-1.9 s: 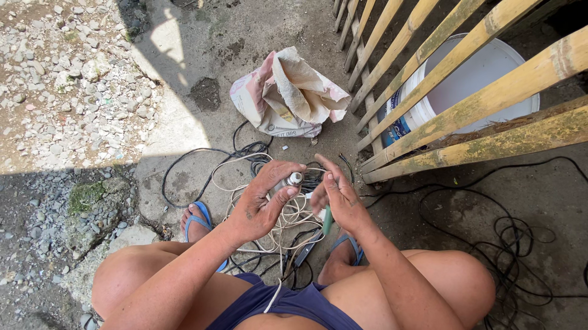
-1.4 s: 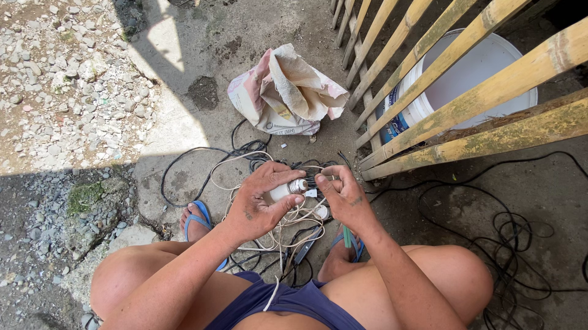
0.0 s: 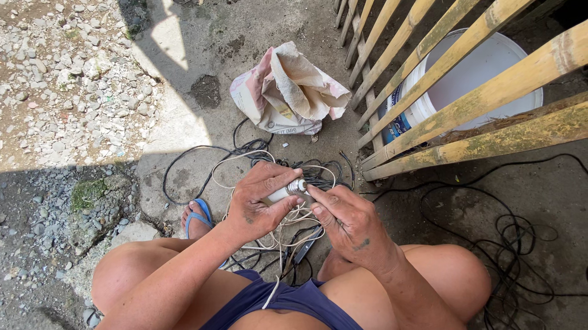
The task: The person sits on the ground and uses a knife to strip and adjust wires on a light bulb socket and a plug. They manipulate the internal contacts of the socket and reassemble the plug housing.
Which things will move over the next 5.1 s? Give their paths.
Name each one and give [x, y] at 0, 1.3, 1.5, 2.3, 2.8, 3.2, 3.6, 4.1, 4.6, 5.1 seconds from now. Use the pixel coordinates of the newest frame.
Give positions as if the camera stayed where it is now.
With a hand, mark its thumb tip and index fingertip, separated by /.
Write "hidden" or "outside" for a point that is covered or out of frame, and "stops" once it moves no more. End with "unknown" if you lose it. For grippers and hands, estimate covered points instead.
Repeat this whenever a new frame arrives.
white light bulb: [286, 191] [288, 189] [287, 189] [286, 177] [283, 179] [285, 182] [289, 185] [293, 180] [304, 184] [305, 193]
green-handled knife: [317, 199] [321, 199] [320, 200] [333, 215] [333, 215] [337, 218] [345, 216] [334, 206] [325, 197] [328, 199]
left hand: [301, 202]/[299, 172] [298, 198]/[297, 171] [298, 198]/[297, 171] [301, 208]/[302, 182] [293, 203]/[301, 186] [292, 206]/[304, 192] [294, 210]/[304, 190] [272, 162]/[279, 156] [277, 161]/[296, 147] [286, 160]/[274, 181]
right hand: [314, 207]/[310, 186] [313, 205]/[314, 180] [313, 206]/[312, 181] [316, 208]/[313, 194] [317, 208]/[314, 192] [320, 213]/[318, 195] [322, 209]/[317, 194] [286, 203]/[302, 167] [323, 179]/[302, 177] [318, 186]/[299, 186]

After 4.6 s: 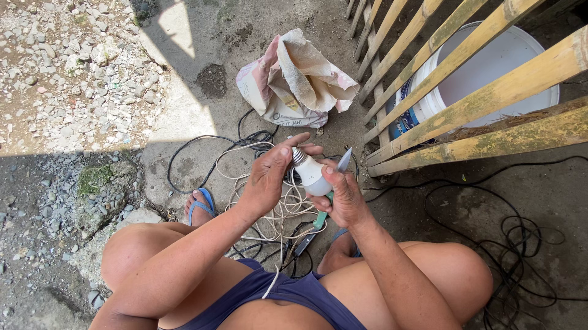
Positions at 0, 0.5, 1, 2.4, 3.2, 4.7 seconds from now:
white light bulb: [311, 174] [310, 186] [310, 187] [311, 181] [317, 167] [301, 222]
green-handled knife: [333, 189] [336, 191] [333, 193] [339, 185] [333, 161] [344, 203]
left hand: [287, 150]/[306, 136] [296, 149]/[282, 171] [293, 147]/[294, 158] [307, 167]/[296, 169] [294, 166]/[298, 130] [278, 172]/[283, 150]
right hand: [332, 170]/[309, 168] [326, 177]/[307, 176] [337, 175]/[312, 172] [312, 187]/[313, 167] [316, 172]/[333, 163] [317, 194]/[315, 183]

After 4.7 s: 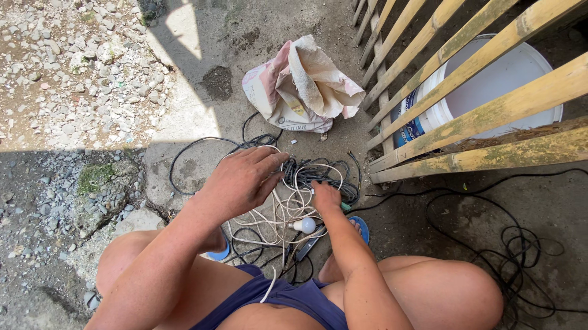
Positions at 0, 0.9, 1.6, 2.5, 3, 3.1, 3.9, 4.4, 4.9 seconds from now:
green-handled knife: [343, 206] [348, 180] [354, 181] [372, 188] [365, 193] [365, 193] [384, 176] [381, 184] [394, 180]
white plug with cord: [313, 191] [299, 219] [326, 201] hidden hidden hidden [283, 231] hidden hidden
left hand: [280, 177]/[286, 155] [272, 164]/[269, 162] [277, 169]/[276, 159] [311, 179]/[310, 167] [318, 191]/[312, 182] [316, 193]/[311, 183] [309, 198]/[303, 190] [308, 194]/[308, 162] [297, 210]/[319, 179]
right hand: [316, 197]/[314, 186] [321, 182]/[322, 178] [332, 178]/[329, 178] [350, 185]/[341, 163] [334, 183]/[332, 174] [336, 185]/[333, 176] [361, 155]/[352, 156] [355, 164]/[348, 164] [334, 194]/[333, 180]

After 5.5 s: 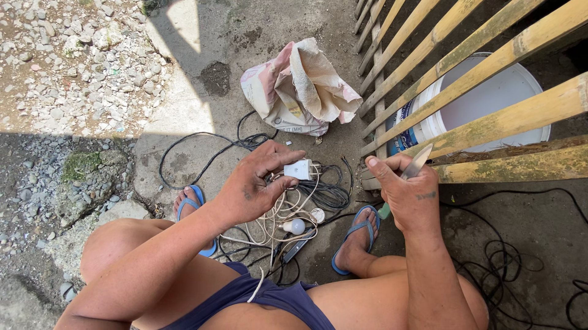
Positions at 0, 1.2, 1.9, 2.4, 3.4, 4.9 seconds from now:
green-handled knife: [403, 181] [336, 160] [340, 155] [338, 159] [336, 161] [340, 167]
white plug with cord: [297, 170] [295, 156] [300, 159] [302, 156] [305, 156] [298, 157]
pink and white sack: [300, 87] [302, 94] [300, 94] [303, 96] [306, 99] [318, 96]
left hand: [295, 182]/[302, 155] [301, 165]/[293, 153] [302, 162]/[307, 164] [301, 158]/[308, 164] [304, 158]/[308, 166] [298, 165]/[298, 154]
right hand: [372, 162]/[377, 173] [317, 144]/[315, 140] [319, 141]/[316, 145] [317, 152]/[312, 146] [317, 149]/[316, 147] [329, 183]/[327, 158]

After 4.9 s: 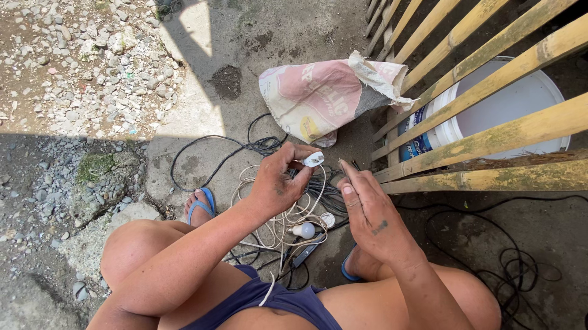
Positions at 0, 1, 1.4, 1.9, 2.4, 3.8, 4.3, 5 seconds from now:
green-handled knife: [356, 171] [342, 182] [341, 184] [344, 199] [359, 196] [387, 192] [398, 200] [366, 207]
white plug with cord: [313, 159] [325, 164] [322, 164] [321, 164] [318, 158] [328, 183] [320, 181] [333, 189]
left hand: [313, 167]/[313, 156] [323, 171]/[319, 162] [321, 171]/[316, 162] [319, 171]/[318, 163] [320, 170]/[318, 153] [329, 198]/[338, 171] [329, 198]/[328, 169] [323, 147]/[313, 160]
right hand: [345, 187]/[343, 161] [343, 189]/[345, 172] [345, 192]/[346, 173] [338, 196]/[336, 181] [349, 193]/[347, 185] [364, 193]/[357, 179] [369, 197]/[371, 181] [355, 189]/[346, 184]

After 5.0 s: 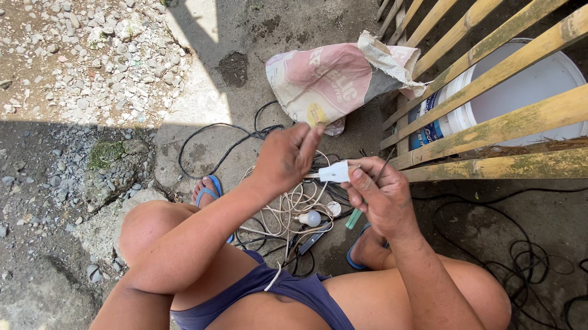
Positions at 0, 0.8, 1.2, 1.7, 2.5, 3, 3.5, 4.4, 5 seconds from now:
green-handled knife: [368, 191] [378, 188] [380, 199] [374, 209] [382, 204] [365, 204] [376, 190] [368, 198] [370, 189]
white plug with cord: [334, 172] [340, 173] [348, 182] [354, 173] [373, 159] [363, 157] [300, 144] [323, 188] [322, 188]
left hand: [324, 129]/[314, 143] [348, 174]/[334, 177] [335, 150]/[336, 158] [344, 184]/[329, 201] [304, 114]/[310, 104] [342, 170]/[353, 168] [297, 125]/[312, 140] [337, 201]/[325, 187] [333, 197]/[322, 187]
right hand: [357, 172]/[348, 168] [359, 175]/[352, 166] [371, 176]/[358, 172] [369, 174]/[358, 169] [384, 159]/[381, 156] [375, 158]/[368, 157] [365, 162]/[355, 164] [337, 203]/[338, 190] [333, 194]/[336, 194]

